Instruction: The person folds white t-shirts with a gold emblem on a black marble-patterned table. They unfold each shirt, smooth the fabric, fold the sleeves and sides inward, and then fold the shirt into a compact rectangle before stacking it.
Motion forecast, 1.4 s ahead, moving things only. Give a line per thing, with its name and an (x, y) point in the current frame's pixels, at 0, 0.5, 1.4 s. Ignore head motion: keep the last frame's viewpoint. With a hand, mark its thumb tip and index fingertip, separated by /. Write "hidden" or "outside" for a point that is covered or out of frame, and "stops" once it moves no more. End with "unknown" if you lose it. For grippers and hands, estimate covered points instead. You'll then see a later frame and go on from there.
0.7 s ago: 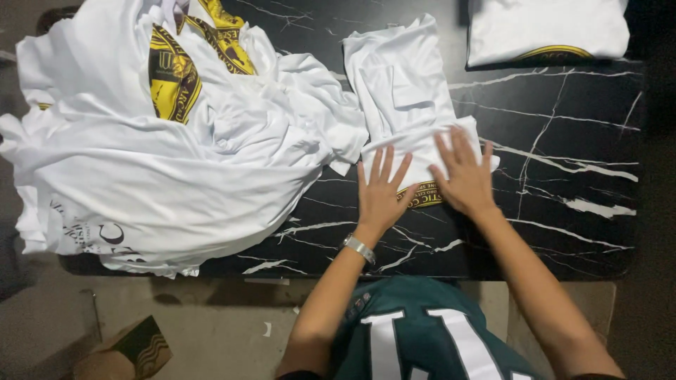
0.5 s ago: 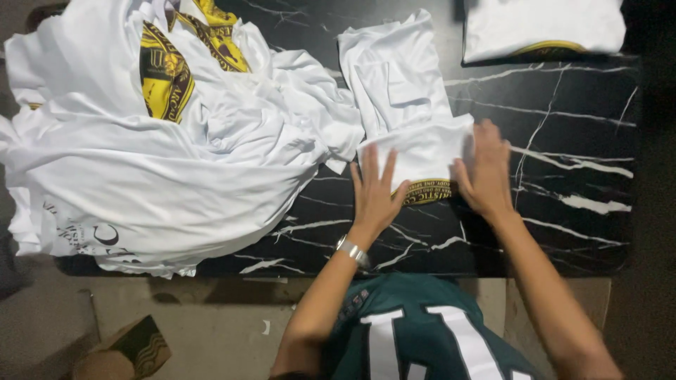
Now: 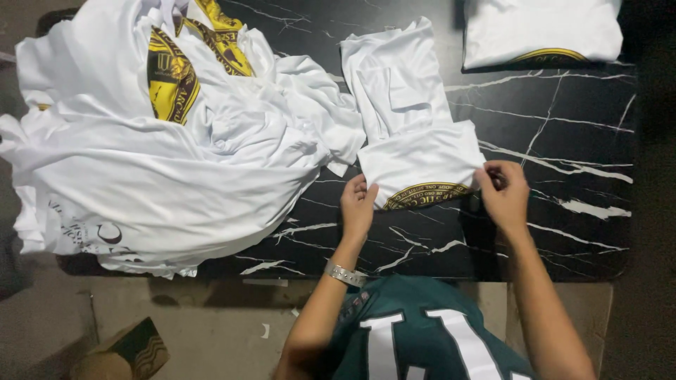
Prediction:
left hand: (376, 186)/(366, 176) (367, 179)/(367, 174) (406, 212)/(398, 178)
right hand: (478, 171)/(485, 167) (476, 168)/(478, 158) (451, 205)/(451, 151)

